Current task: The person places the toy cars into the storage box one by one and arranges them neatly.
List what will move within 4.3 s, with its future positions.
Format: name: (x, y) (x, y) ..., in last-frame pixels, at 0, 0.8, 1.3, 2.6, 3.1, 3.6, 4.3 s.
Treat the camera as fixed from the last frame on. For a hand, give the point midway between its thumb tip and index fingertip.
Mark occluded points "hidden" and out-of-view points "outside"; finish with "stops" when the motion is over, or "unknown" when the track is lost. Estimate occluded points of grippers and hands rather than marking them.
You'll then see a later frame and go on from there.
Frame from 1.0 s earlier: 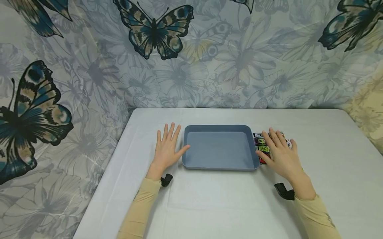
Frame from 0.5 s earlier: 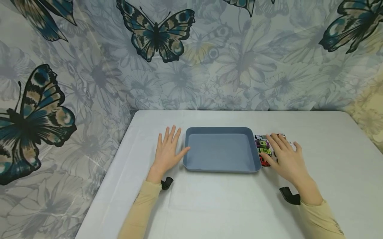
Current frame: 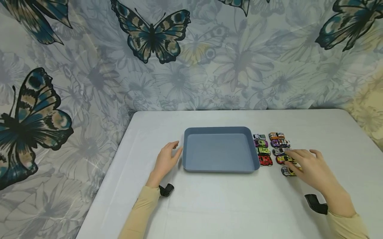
yellow and silver toy car: (290, 171) (290, 171) (292, 171) (260, 144) (235, 140) (216, 136) (200, 135)
right hand: (290, 158) (302, 172) (302, 173) (266, 147) (242, 142) (223, 137) (206, 137)

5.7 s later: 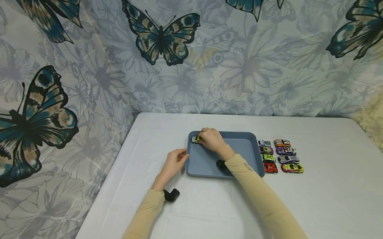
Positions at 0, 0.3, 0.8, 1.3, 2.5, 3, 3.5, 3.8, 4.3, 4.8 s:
yellow toy car with red trim: (293, 168) (293, 168) (293, 168) (293, 168) (293, 168) (298, 170) (298, 169) (297, 167) (293, 157) (274, 145)
right hand: (204, 140) (208, 138) (231, 138) (262, 146) (301, 169) (303, 170) (302, 170) (301, 167) (297, 158) (279, 147)

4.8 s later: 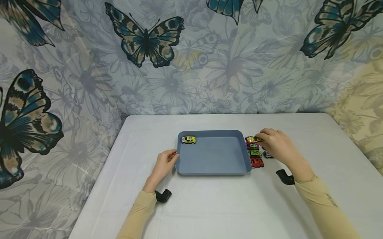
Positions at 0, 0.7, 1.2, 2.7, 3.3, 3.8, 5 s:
yellow toy car with red trim: (255, 139) (227, 139) (209, 142) (188, 145) stops
right hand: (263, 142) (234, 141) (216, 144) (194, 146) (192, 147) (193, 147) (248, 143)

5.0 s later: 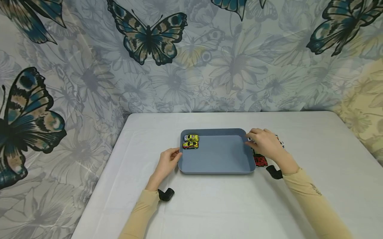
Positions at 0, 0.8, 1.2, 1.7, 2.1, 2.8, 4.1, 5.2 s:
silver toy car: (277, 153) (277, 153) (277, 153) (277, 153) (276, 152) (263, 144) (213, 146) (192, 151)
right hand: (251, 142) (284, 152) (287, 153) (287, 153) (287, 152) (275, 145) (221, 147) (200, 152)

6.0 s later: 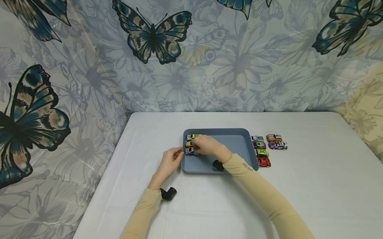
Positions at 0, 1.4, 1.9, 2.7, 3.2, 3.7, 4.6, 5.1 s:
purple and white toy car: (278, 145) (278, 145) (278, 145) (278, 145) (278, 145) (278, 144) (275, 140) (257, 139)
right hand: (200, 152) (241, 141) (265, 139) (288, 142) (289, 144) (288, 145) (286, 142) (267, 141)

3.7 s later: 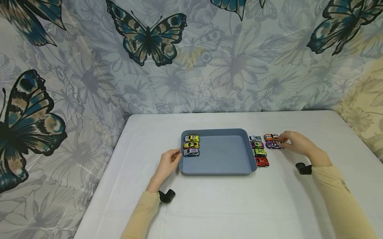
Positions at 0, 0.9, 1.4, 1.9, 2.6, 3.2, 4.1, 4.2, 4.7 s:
purple and white toy car: (275, 144) (272, 139) (254, 139) (230, 147) (209, 155) (196, 159) (190, 160) stops
right hand: (285, 144) (283, 141) (264, 141) (239, 147) (218, 155) (205, 158) (199, 160) (199, 160) (201, 156)

